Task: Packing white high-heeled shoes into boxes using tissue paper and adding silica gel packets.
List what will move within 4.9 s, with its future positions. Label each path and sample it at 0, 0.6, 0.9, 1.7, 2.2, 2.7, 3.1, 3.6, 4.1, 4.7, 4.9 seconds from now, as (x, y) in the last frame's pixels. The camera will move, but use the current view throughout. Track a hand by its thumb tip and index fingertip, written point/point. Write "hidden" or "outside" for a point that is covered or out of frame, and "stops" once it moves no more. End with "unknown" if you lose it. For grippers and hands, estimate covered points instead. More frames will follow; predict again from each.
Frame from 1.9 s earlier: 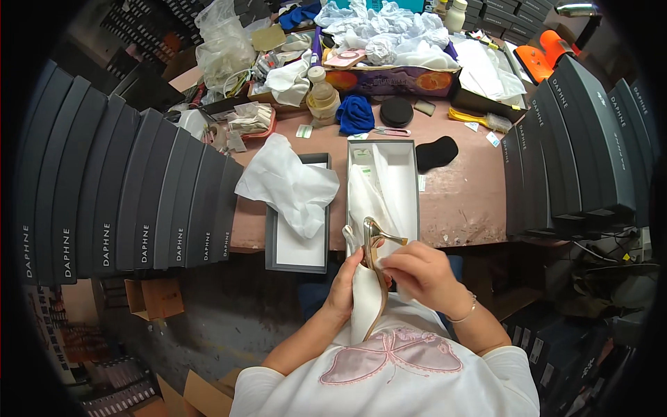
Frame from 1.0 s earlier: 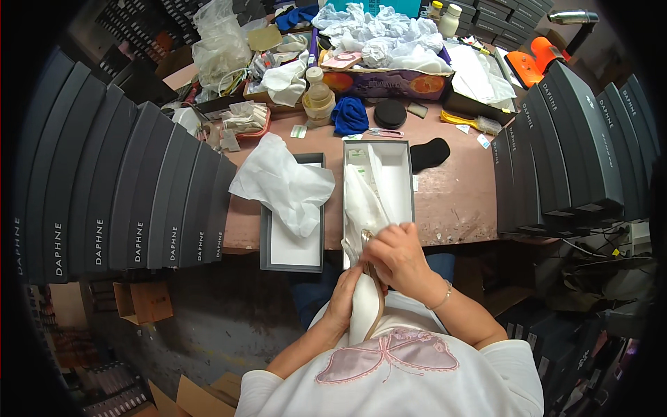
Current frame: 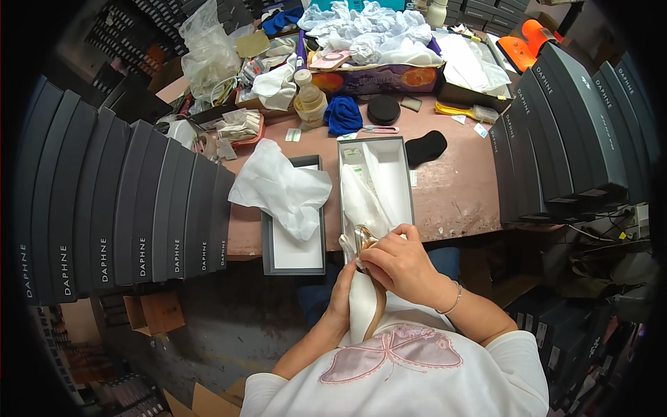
white slingback high-heeled shoe: (365, 292) (359, 295) (362, 296) (363, 296) (365, 300) (359, 294) (371, 297) (351, 291) (256, 190) (268, 214) (268, 214)
white tissue wrapping sheet: (363, 198) (363, 198) (363, 198) (363, 198) (363, 198) (363, 198) (363, 198) (363, 198) (366, 208) (328, 201) (323, 193)
left hand: (351, 258)/(375, 256) (354, 260)/(377, 261) (354, 260)/(378, 269) (353, 262)/(379, 273) (354, 263)/(377, 269) (351, 257)/(378, 267) (361, 260)/(384, 273) (332, 253)/(364, 238) (317, 220)/(275, 188) (326, 235)/(304, 211) (305, 227)/(290, 204)
right hand: (369, 264)/(367, 258) (370, 265)/(368, 261) (371, 265)/(369, 260) (367, 259)/(367, 256) (368, 262)/(366, 257) (371, 262)/(367, 259) (375, 240)/(372, 239) (465, 152)/(464, 143) (365, 214)/(378, 177) (350, 210)/(356, 199) (334, 258)/(334, 250)

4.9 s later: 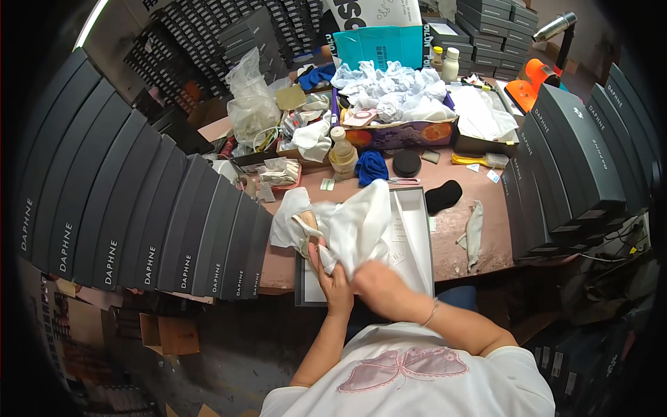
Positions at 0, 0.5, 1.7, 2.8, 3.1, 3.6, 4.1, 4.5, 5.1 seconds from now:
white slingback high-heeled shoe: hidden hidden (363, 274) (394, 290) (378, 283) (359, 275) (362, 287) (361, 296) (378, 305)
white tissue wrapping sheet: (356, 231) (364, 289) (382, 274) (407, 221) (402, 223) (396, 244) stops
left hand: (338, 262)/(325, 242) (329, 270)/(353, 266) (326, 209)/(328, 220) (388, 251)/(407, 251) (378, 284)/(382, 270) (333, 275)/(362, 267) (331, 265)/(355, 260) (337, 270)/(357, 267) (350, 272)/(362, 267)
right hand: (362, 288)/(363, 281) (408, 267)/(401, 246) (375, 251)/(385, 215) (416, 252)/(421, 234) (385, 272)/(388, 267) (379, 240)/(383, 246) (351, 295)/(359, 287) (352, 311)/(353, 301) (355, 291)/(370, 288)

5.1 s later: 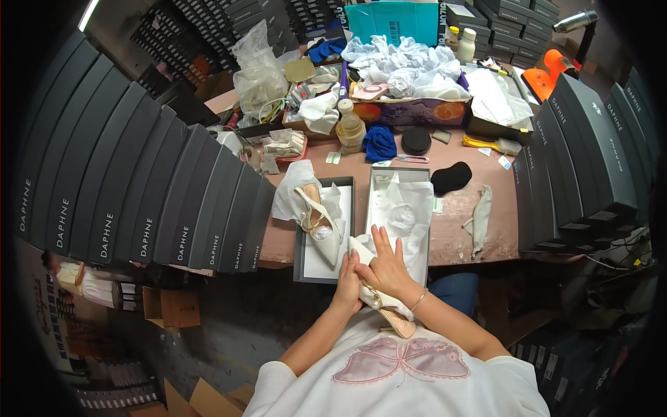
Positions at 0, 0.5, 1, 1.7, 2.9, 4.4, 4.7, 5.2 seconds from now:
white slingback high-heeled shoe: (377, 287) (376, 289) (368, 283) (380, 280) (370, 275) (348, 248) (349, 247) (362, 248)
crumpled paper stuffing ball: (401, 217) (401, 217) (401, 217) (401, 217) (366, 268) hidden hidden hidden
left hand: (350, 250)/(363, 245) (349, 254)/(362, 246) (346, 251)/(365, 245) (358, 273)/(374, 266) (371, 288)/(364, 268) (346, 248)/(382, 234) (347, 240)/(379, 229) (336, 245)/(378, 240)
right hand: (354, 271)/(370, 268) (356, 273)/(365, 277) (371, 305)/(366, 280) (360, 304)/(372, 290) (372, 277)/(365, 261) (374, 306)/(375, 295) (368, 308)/(374, 293) (376, 291)/(381, 287)

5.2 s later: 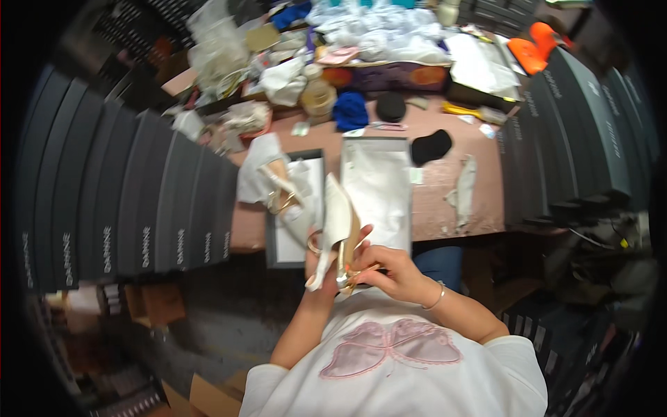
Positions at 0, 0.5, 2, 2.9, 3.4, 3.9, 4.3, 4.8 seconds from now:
white slingback high-heeled shoe: (338, 229) (377, 201) (342, 200) (332, 202) (328, 200) (311, 202) (364, 203) (344, 196)
small off-white wiping cloth: (464, 191) (464, 191) (361, 268) (352, 258) (345, 250) (352, 269) (397, 253) (401, 247)
left hand: (309, 227)/(355, 218) (364, 247)/(366, 220) (346, 224)/(361, 214) (342, 228)/(348, 219) (330, 221)/(355, 215) (313, 219)/(336, 207) (340, 251)/(342, 208) (334, 226)/(350, 217)
right hand: (357, 279)/(362, 273) (450, 179)/(455, 173) (370, 281)/(362, 267) (361, 268)/(352, 253) (362, 268)/(350, 252) (363, 279)/(351, 266) (387, 238)/(384, 233) (399, 247)/(399, 235)

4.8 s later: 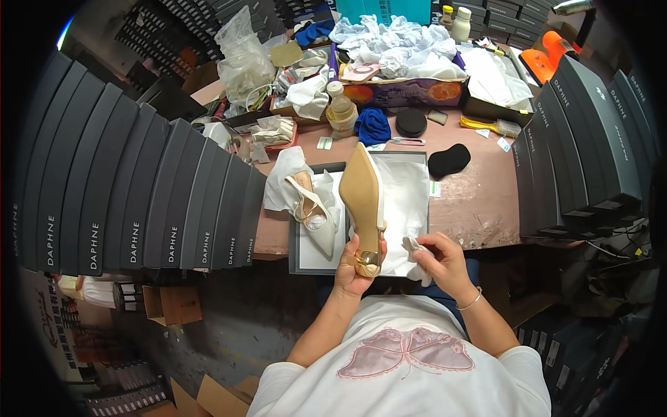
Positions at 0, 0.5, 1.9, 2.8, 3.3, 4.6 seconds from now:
white slingback high-heeled shoe: (364, 206) (370, 214) (367, 215) (378, 216) stops
small off-white wiping cloth: (417, 255) (381, 239) (378, 243) (386, 242) (380, 247) (414, 243)
left hand: (353, 235)/(370, 226) (357, 239)/(378, 232) (357, 241)/(374, 232) (362, 240)/(381, 235) (360, 246)/(379, 241) (370, 225)/(382, 218)
right hand: (415, 255)/(415, 244) (389, 252)/(385, 238) (383, 259)/(388, 254) (391, 252)/(389, 242) (386, 258)/(382, 247) (414, 243)/(411, 230)

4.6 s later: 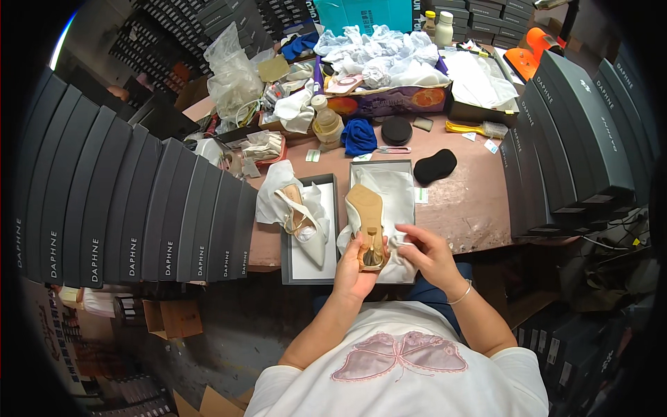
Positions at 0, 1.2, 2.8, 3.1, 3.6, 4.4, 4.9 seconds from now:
white slingback high-heeled shoe: (367, 224) (362, 305) (451, 220) (459, 214) (412, 240) (380, 237) (376, 226)
white tissue wrapping sheet: (390, 211) (390, 211) (376, 224) (385, 179) (387, 214) (347, 226) (357, 204)
small off-white wiping cloth: (402, 250) (415, 274) (479, 175) stops
left hand: (358, 234)/(370, 227) (358, 291)/(382, 270) (363, 176)/(366, 172) (374, 116)/(374, 119) (377, 247)/(393, 222) (369, 275)/(378, 256) (352, 276)/(346, 249)
right hand: (400, 250)/(397, 238) (413, 266)/(411, 259) (480, 244)/(459, 226) (487, 229)/(464, 223) (425, 258)/(412, 226) (387, 231)/(376, 223) (374, 234)/(370, 225)

